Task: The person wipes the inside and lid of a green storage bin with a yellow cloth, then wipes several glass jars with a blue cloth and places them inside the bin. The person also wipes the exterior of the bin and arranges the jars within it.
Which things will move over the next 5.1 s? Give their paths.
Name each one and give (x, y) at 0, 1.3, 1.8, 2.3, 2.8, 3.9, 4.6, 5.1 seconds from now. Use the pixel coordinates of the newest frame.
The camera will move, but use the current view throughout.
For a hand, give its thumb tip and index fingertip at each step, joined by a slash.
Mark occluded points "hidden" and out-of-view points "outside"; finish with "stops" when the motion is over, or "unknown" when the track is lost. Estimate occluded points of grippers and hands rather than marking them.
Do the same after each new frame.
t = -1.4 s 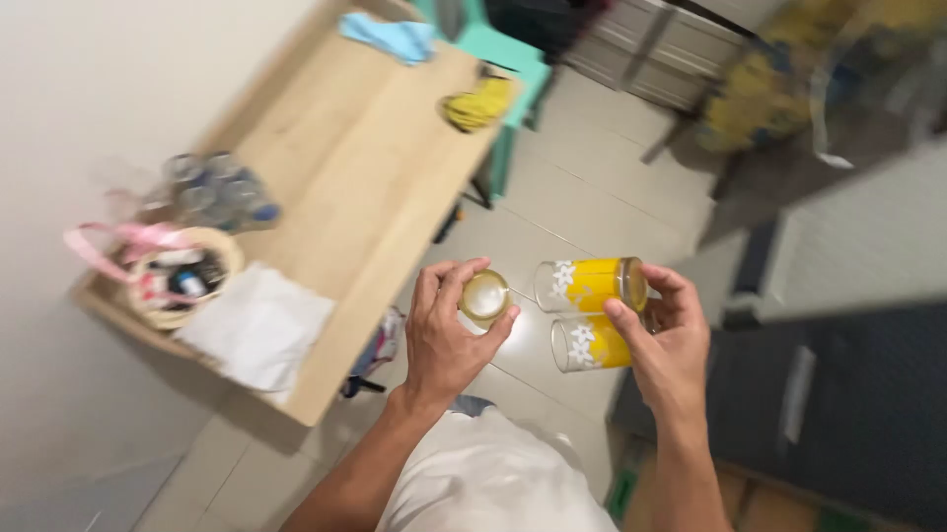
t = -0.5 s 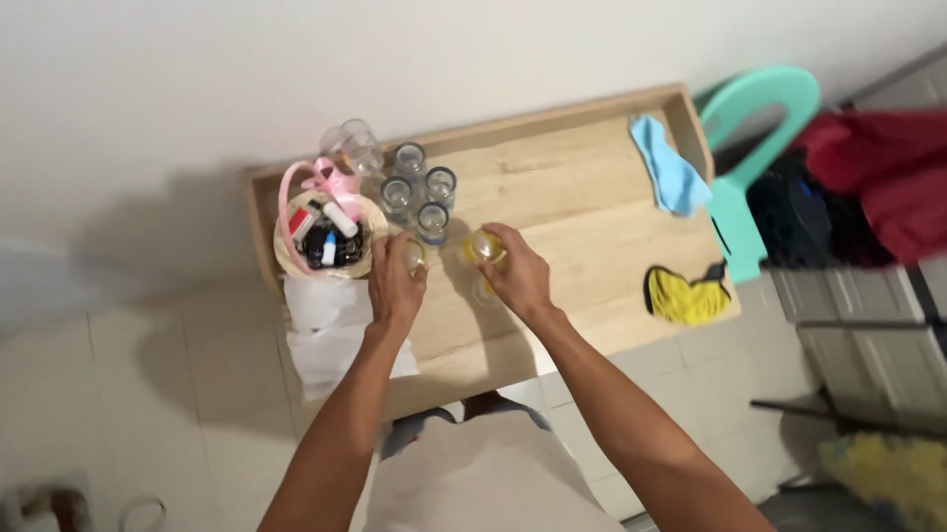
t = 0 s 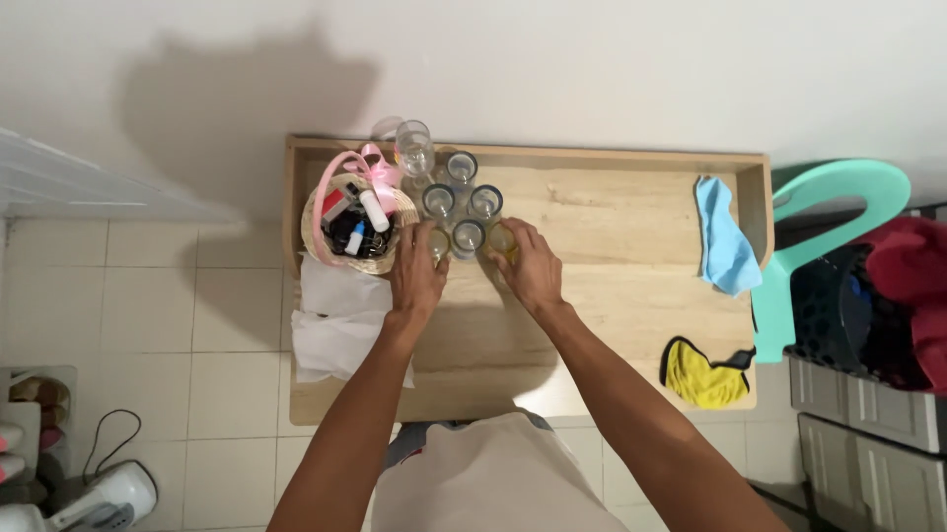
yellow flower-print glass: (436, 244) (425, 266) stops
pair of yellow flower-print glasses: (502, 251) (494, 279) stops
left hand: (446, 260)/(433, 223) (441, 425)/(454, 385) outside outside outside outside outside outside
right hand: (492, 256)/(504, 220) (492, 378)/(550, 365) outside outside outside outside outside outside

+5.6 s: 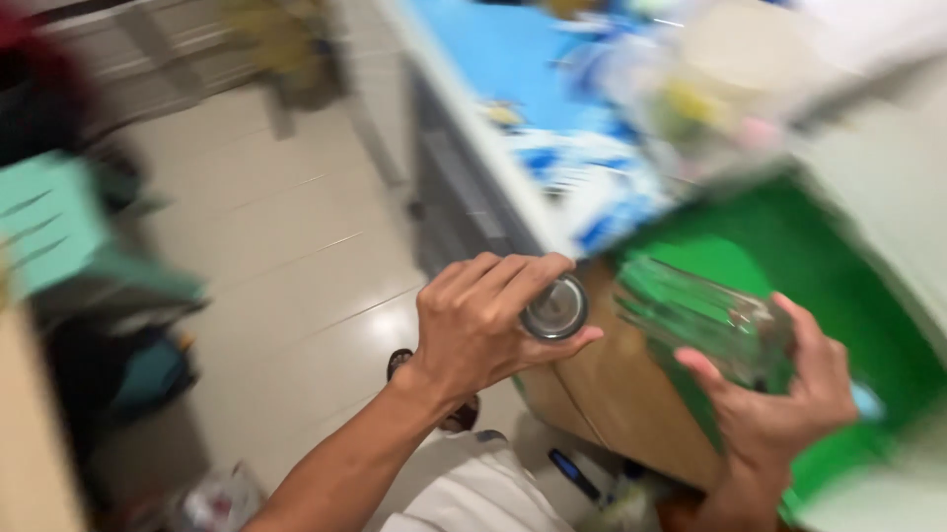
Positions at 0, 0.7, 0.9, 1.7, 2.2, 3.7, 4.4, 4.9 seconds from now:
clear ribbed glass: (703, 318) outside outside outside outside outside stops
tall smoky clear glass: hidden (134, 440) outside outside outside outside outside outside
blue-patterned glass: (553, 307) outside outside outside outside outside outside outside
left hand: (598, 324)/(558, 268) outside outside outside outside outside outside outside
right hand: (678, 353)/(780, 320) (94, 454)/(75, 349) outside outside outside outside outside outside

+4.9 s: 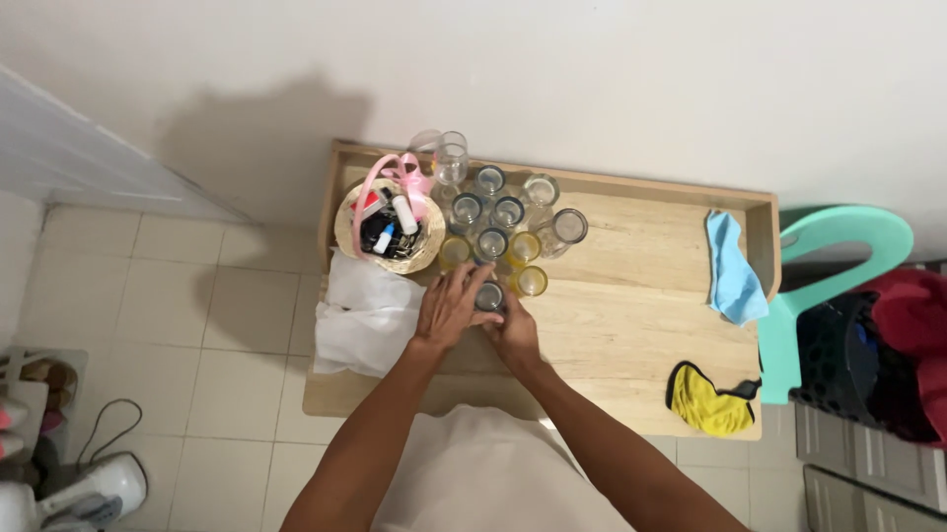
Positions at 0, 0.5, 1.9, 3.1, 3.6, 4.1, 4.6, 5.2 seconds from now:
left hand: (500, 321)/(491, 266) (489, 319)/(480, 268) outside outside outside outside unknown
right hand: (482, 321)/(501, 279) (479, 324)/(505, 292) outside outside outside outside outside outside

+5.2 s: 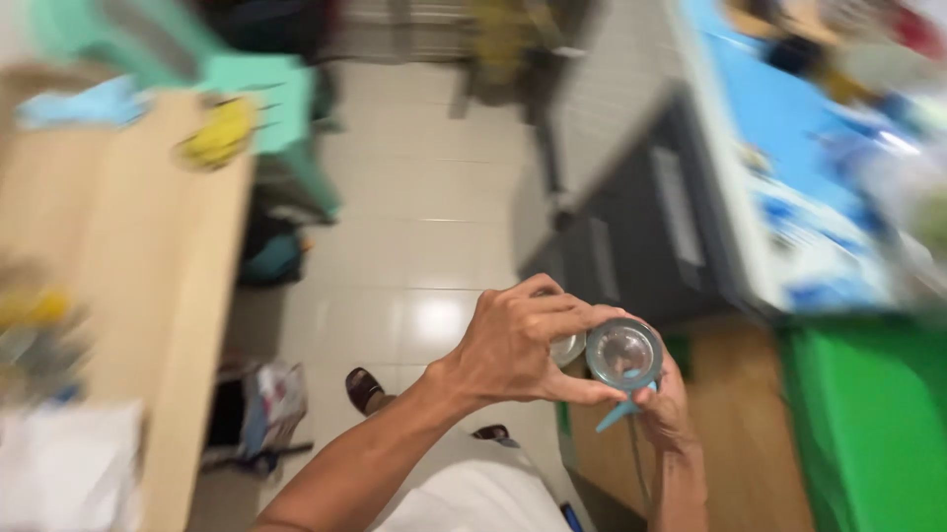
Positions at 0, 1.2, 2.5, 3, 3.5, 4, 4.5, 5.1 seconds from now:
small clear glass: (565, 343) (26, 308) (50, 309) (57, 316) (57, 316) (57, 316) (57, 316) hidden
clear blue-tinted glass: (623, 353) (9, 260) (12, 261) (12, 261) (12, 261) (12, 261) (12, 261) hidden
small light-blue plastic scoop: (621, 409) hidden (53, 248) outside outside outside outside hidden
yellow and grey cloth: (218, 132) (218, 132) (218, 132) (218, 132) (218, 132) (214, 128) (220, 100) (302, 190)
left hand: (613, 390)/(612, 313) (24, 290)/outside (32, 283)/outside outside (15, 362)/(1, 354) (125, 182)/(125, 177) (165, 153)/(170, 154) (254, 176)/(266, 172)
right hand: (642, 396)/(629, 325) (31, 291)/outside (14, 246)/outside outside outside (180, 143)/(210, 122) (230, 60)/(204, 65) (333, 161)/(292, 171)

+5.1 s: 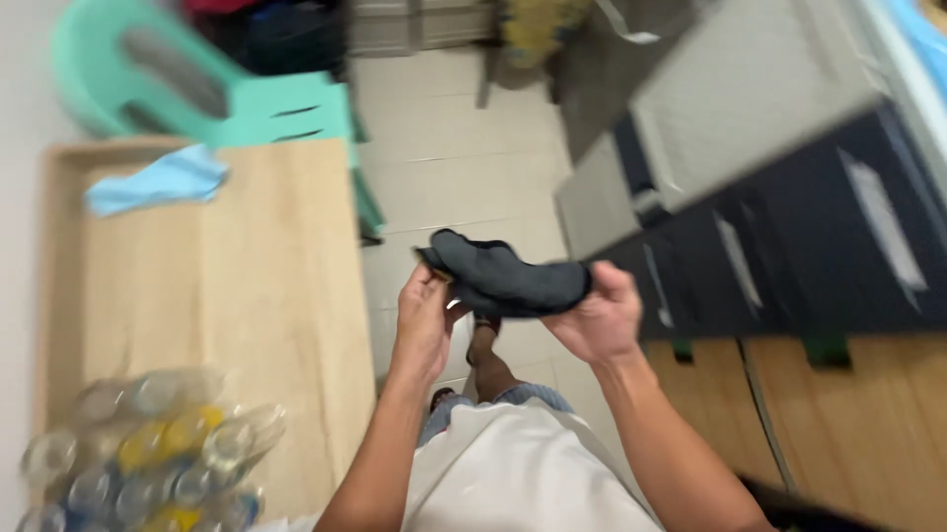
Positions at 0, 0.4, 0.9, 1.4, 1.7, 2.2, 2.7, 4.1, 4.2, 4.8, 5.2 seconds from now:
yellow and grey cloth: (503, 276) (750, 406) outside outside outside outside outside outside outside outside outside
left hand: (457, 274)/(461, 264) (696, 323)/(732, 328) outside outside outside outside outside outside outside outside outside
right hand: (597, 265)/(557, 284) (807, 423)/(776, 381) outside outside outside outside outside outside outside outside outside

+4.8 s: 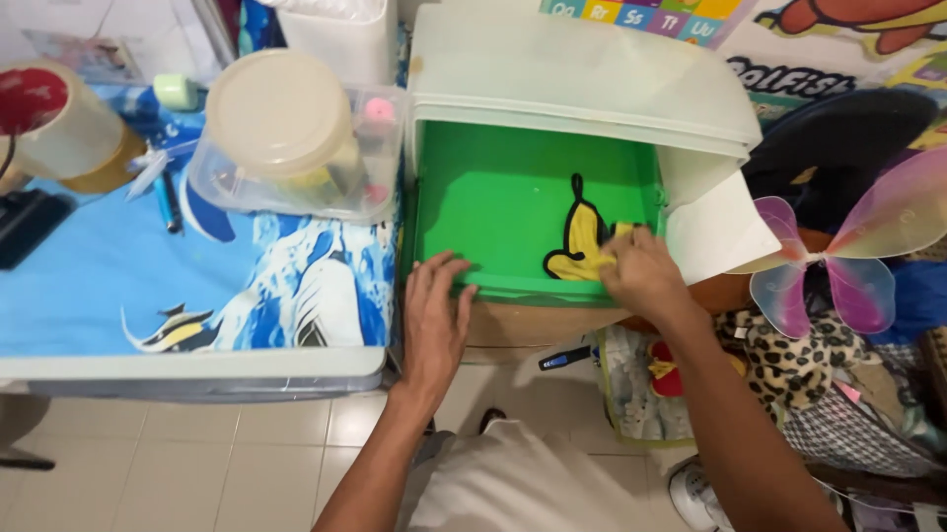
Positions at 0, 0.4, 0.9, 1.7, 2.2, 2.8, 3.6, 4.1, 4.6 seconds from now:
yellow and grey cloth: (587, 242) (460, 218) (429, 211) (489, 272) (631, 283) (642, 254) (535, 187) (433, 194) (426, 165)
left hand: (471, 290)/(464, 267) (497, 352)/(492, 325) (479, 387)/(472, 361) (533, 353)/(536, 340) (524, 338)/(525, 325) (530, 281)/(531, 270) (502, 239)/(493, 239) (472, 233)/(466, 232) (458, 193)/(469, 190)
right hand: (602, 264)/(606, 248) (447, 248)/(440, 217) (409, 262)/(421, 224) (478, 308)/(470, 277) (626, 308)/(662, 273) (582, 257)/(608, 229) (477, 155)/(488, 143) (450, 155)/(435, 156) (462, 109)/(435, 100)

